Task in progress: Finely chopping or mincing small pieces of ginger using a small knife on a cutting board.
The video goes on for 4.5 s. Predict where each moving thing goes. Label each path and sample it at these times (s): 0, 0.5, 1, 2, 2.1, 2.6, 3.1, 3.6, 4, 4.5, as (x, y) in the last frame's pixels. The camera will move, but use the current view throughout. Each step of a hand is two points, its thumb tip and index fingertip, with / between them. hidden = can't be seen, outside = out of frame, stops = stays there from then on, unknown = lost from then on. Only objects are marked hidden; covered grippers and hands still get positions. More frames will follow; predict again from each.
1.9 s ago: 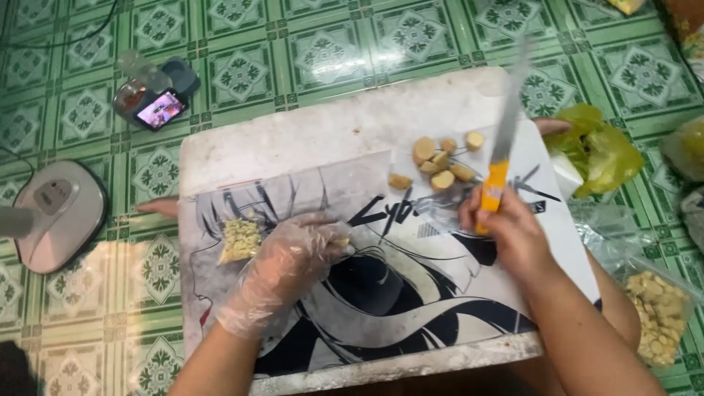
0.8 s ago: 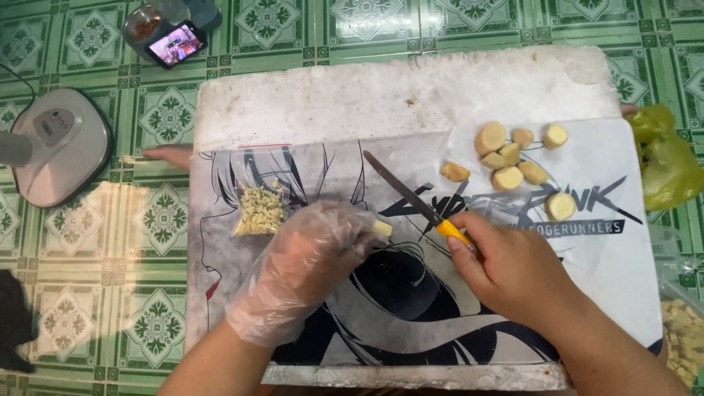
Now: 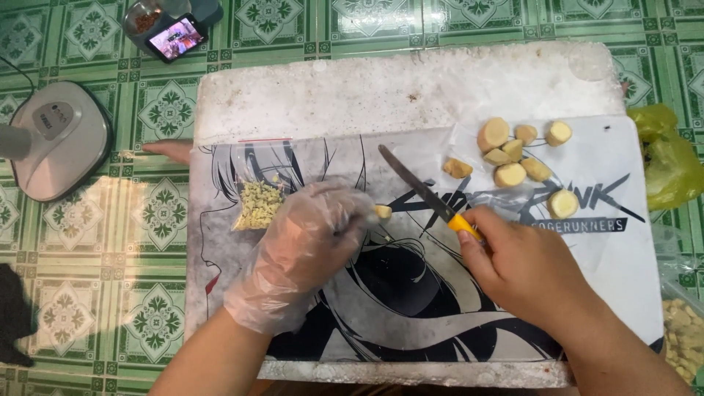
small knife with yellow handle: (438, 205) (423, 231) (414, 239) (423, 254) (429, 260) (412, 250) (404, 247) (414, 258) (413, 254) (415, 251)
left hand: (363, 224)/(374, 216) (367, 231)/(374, 213) (370, 222)/(364, 224) (355, 209)/(361, 206) (355, 212)/(363, 213) (359, 227)/(359, 222) (359, 225)/(359, 234) (353, 228)/(352, 237) (351, 227)/(351, 231) (345, 227)/(348, 235)
right hand: (465, 237)/(469, 233) (446, 261)/(451, 253) (435, 261)/(445, 253) (444, 281)/(461, 279) (450, 288)/(465, 285) (428, 275)/(441, 265) (420, 268)/(433, 254) (431, 287)/(446, 267) (433, 277)/(445, 265) (435, 274)/(447, 266)

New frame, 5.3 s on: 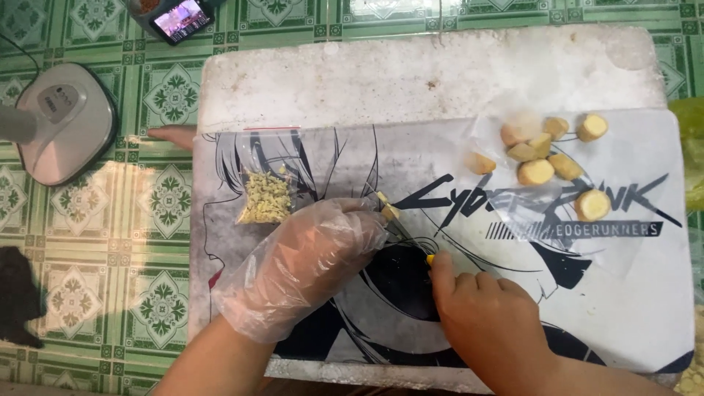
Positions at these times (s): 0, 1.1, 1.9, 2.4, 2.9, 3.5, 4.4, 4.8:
small knife with yellow handle: (419, 246) (420, 253) (429, 258) (427, 258) (420, 257) (444, 271) (458, 251) (458, 243)
small pale ginger piece: (388, 211) (390, 216) (385, 210) (384, 210) (384, 210) (384, 210) (396, 230) (410, 243)
left hand: (367, 242)/(381, 239) (366, 248)/(382, 237) (366, 250)/(376, 238) (368, 252)/(375, 248) (366, 251)/(374, 241) (355, 249)/(375, 227) (384, 238)/(379, 244) (402, 257)/(386, 257)
right hand: (449, 279)/(449, 253) (448, 282)/(453, 256) (451, 286)/(462, 273) (447, 286)/(457, 264) (441, 287)/(451, 263) (471, 317)/(483, 288) (508, 283)/(495, 253) (518, 255)/(493, 225)

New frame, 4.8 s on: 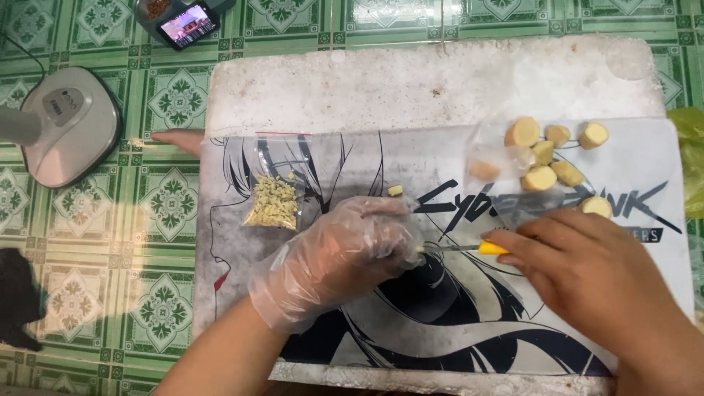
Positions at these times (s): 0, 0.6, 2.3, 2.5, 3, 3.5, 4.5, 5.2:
small knife with yellow handle: (462, 249) (457, 231) (473, 200) (465, 199) (458, 212) (464, 246) (452, 271) (447, 259)
small pale ginger piece: (418, 249) hidden (387, 224) (387, 224) (393, 226) (396, 240) (399, 249) (401, 240)
left hand: (409, 262)/(394, 262) (394, 273)/(402, 250) (386, 221)/(404, 190) (388, 270)/(382, 164) (374, 254)/(390, 181) (376, 293)/(381, 277) (386, 272)/(391, 259) (387, 264)/(391, 236)
right hand: (522, 261)/(497, 231) (513, 239)/(490, 211) (522, 194)/(498, 179) (515, 193)/(494, 177) (510, 203)/(487, 189) (504, 266)/(499, 235) (485, 307)/(474, 265) (481, 291)/(470, 251)

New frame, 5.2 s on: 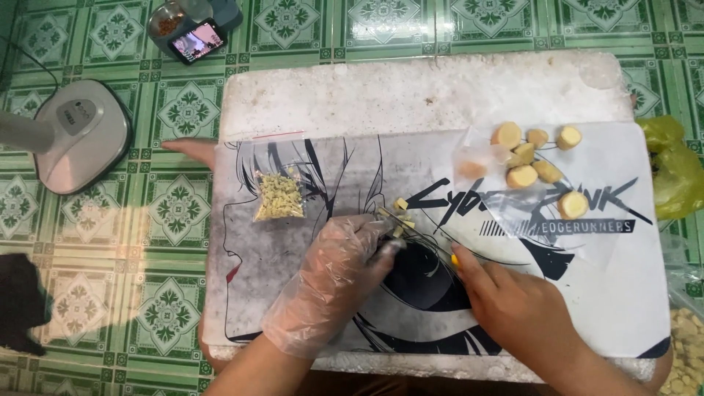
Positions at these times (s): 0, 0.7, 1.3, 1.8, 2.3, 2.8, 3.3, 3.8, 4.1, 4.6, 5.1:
small knife with yellow handle: (441, 249) (440, 265) (442, 267) (449, 281) (461, 288) (462, 271) (453, 273) (463, 246) (458, 238) (467, 228) (470, 230)
small pale ginger piece: (399, 228) (400, 229) (401, 230) (402, 232) (406, 235) (410, 231) (410, 231) (415, 208) (416, 204) (421, 203) (416, 201)
left hand: (387, 250)/(391, 224) (381, 256)/(389, 235) (387, 256)/(391, 237) (393, 252)/(391, 224) (384, 250)/(394, 226) (383, 256)/(391, 238) (380, 255)/(386, 240) (375, 249)/(379, 239) (379, 252)/(385, 238) (377, 251)/(386, 227) (375, 247)/(385, 221)
right hand: (473, 279)/(462, 240) (469, 301)/(461, 258) (471, 303)/(463, 258) (473, 320)/(474, 276) (484, 329)/(482, 280) (492, 301)/(483, 261) (485, 307)/(472, 266) (496, 277)/(485, 238) (495, 265)/(480, 225) (496, 247)/(490, 218) (496, 250)/(491, 221)

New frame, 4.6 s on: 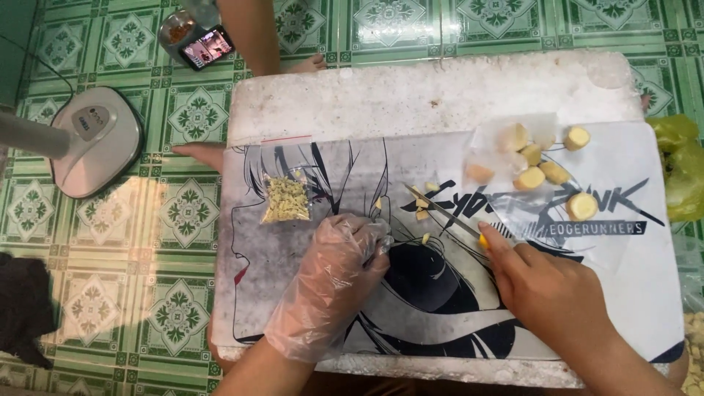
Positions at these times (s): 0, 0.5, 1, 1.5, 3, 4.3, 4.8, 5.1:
small knife with yellow handle: (468, 229) (471, 231) (454, 237) (456, 238) (473, 248) (479, 246) (473, 253) (478, 240)
small pale ginger piece: (420, 205) (415, 202) (415, 202) (415, 202) (421, 235) (411, 236) (403, 242) (407, 242)
left hand: (378, 252)/(386, 229) (376, 249)/(385, 223) (370, 242)/(374, 204) (386, 233)/(382, 210) (399, 237)/(414, 217) (397, 257)/(421, 206) (394, 261)/(395, 193) (403, 271)/(403, 199)
right hand: (497, 248)/(491, 218) (498, 251)/(491, 221) (489, 260)/(478, 225) (490, 259)/(483, 228) (510, 263)/(492, 238) (514, 259)/(499, 234) (513, 269)/(493, 243) (528, 252)/(497, 226)

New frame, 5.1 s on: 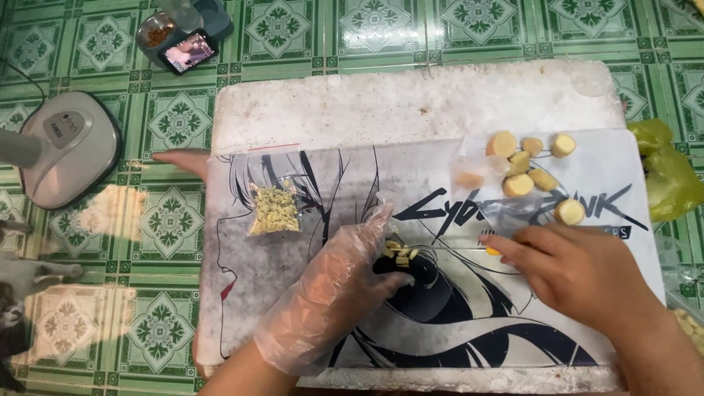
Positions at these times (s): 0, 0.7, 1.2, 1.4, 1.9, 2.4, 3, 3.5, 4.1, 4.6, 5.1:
small knife with yellow handle: (469, 249) (457, 252) (456, 253) (455, 254) (458, 263) (455, 267) (458, 259) (460, 251) (471, 256) (459, 256) (466, 252)
small pale ginger piece: (399, 253) (399, 253) (399, 253) (399, 255) (401, 259) (398, 263) (405, 255) (413, 252) (405, 251) stops
left hand: (396, 282)/(396, 210) (388, 272)/(393, 207) (385, 270)/(374, 192) (385, 271)/(380, 194) (374, 279)/(391, 206) (372, 288)/(393, 208) (385, 284)/(401, 205) (397, 278)/(417, 208) (386, 281)/(408, 211) (363, 265)/(380, 213) (376, 271)/(390, 200)
right hand: (518, 260)/(488, 234) (495, 250)/(474, 232) (496, 249)/(474, 236) (494, 251)/(474, 237) (495, 256)/(474, 242) (488, 258)/(467, 245) (495, 256)/(478, 238) (503, 252)/(481, 234) (507, 258)/(491, 241) (496, 250)/(481, 238) (500, 253)/(487, 238)

